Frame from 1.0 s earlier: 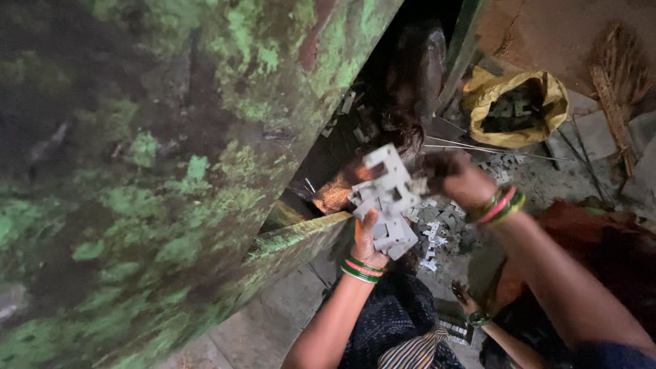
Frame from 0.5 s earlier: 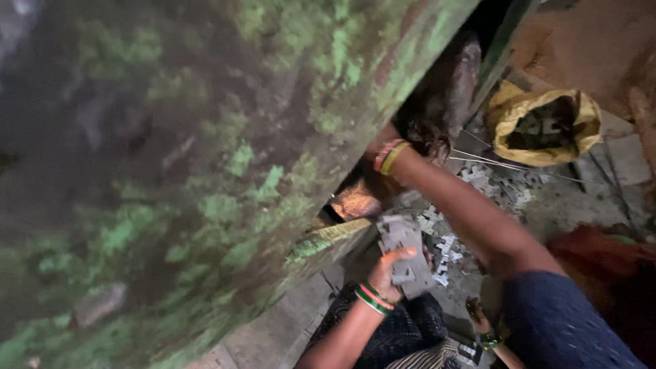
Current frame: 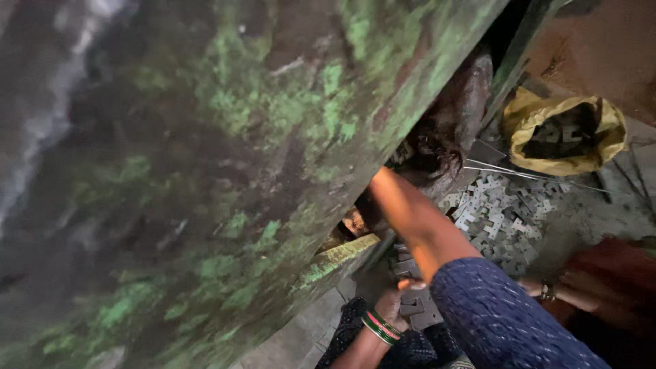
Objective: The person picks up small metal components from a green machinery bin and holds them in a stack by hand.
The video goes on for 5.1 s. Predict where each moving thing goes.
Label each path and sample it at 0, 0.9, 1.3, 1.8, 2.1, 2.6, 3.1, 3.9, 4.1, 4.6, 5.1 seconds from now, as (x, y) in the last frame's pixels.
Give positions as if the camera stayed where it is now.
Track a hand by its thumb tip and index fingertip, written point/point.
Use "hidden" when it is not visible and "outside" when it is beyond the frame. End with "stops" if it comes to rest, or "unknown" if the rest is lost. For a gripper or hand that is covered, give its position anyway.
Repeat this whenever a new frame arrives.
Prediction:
stack of grey notched metal plates: (412, 289) (412, 275) (407, 281) (397, 275) (404, 282) (403, 285) (401, 273) (408, 274) (410, 274) (405, 269) (402, 302)
left hand: (418, 285)/(424, 281) (399, 249)/(419, 248) (403, 272)/(420, 272) (382, 257)/(411, 260) (372, 248)/(415, 254) (403, 277)/(417, 273) (403, 275)/(415, 269) (397, 246)/(412, 249) (398, 250)/(413, 249) (403, 269)/(408, 246) (398, 307)/(406, 299)
right hand: (341, 146)/(337, 141) (456, 264)/(437, 251) (388, 146)/(387, 135) (414, 168)/(406, 161) (433, 256)/(423, 251) (378, 147)/(378, 144) (394, 145)/(393, 133) (452, 273)/(448, 273) (453, 271)/(445, 269) (454, 235)/(457, 225) (349, 147)/(352, 141)

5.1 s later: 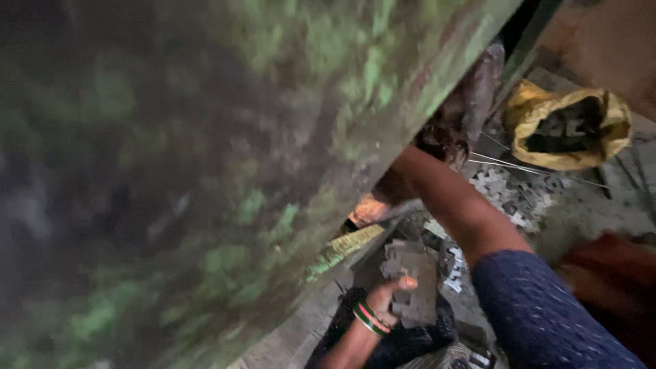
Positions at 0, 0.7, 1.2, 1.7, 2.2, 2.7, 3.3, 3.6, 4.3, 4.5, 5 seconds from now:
stack of grey notched metal plates: (412, 281) (411, 270) (408, 273) (405, 269) (406, 270) (399, 263) (407, 259) (419, 268) (411, 284) (406, 282) (408, 274)
E-shaped grey metal plate: hidden hidden hidden hidden hidden hidden (400, 155) (430, 248) hidden hidden hidden
left hand: (409, 285)/(416, 278) (406, 267)/(424, 261) (405, 269)/(421, 265) (386, 253)/(410, 243) (403, 267)/(411, 262) (395, 262)/(400, 255) (403, 257)/(410, 244) (401, 247)/(427, 240) (408, 281)/(412, 265) (402, 276)/(407, 262) (398, 267)/(408, 253)
right hand: (356, 130)/(359, 125) (356, 138)/(353, 133) (370, 130)/(363, 123) (427, 253)/(414, 248) (357, 140)/(356, 134) (336, 149)/(334, 136) (432, 166)/(421, 151) (460, 256)/(442, 250) (372, 149)/(366, 130) (364, 143)/(366, 128) (388, 132)/(378, 128)

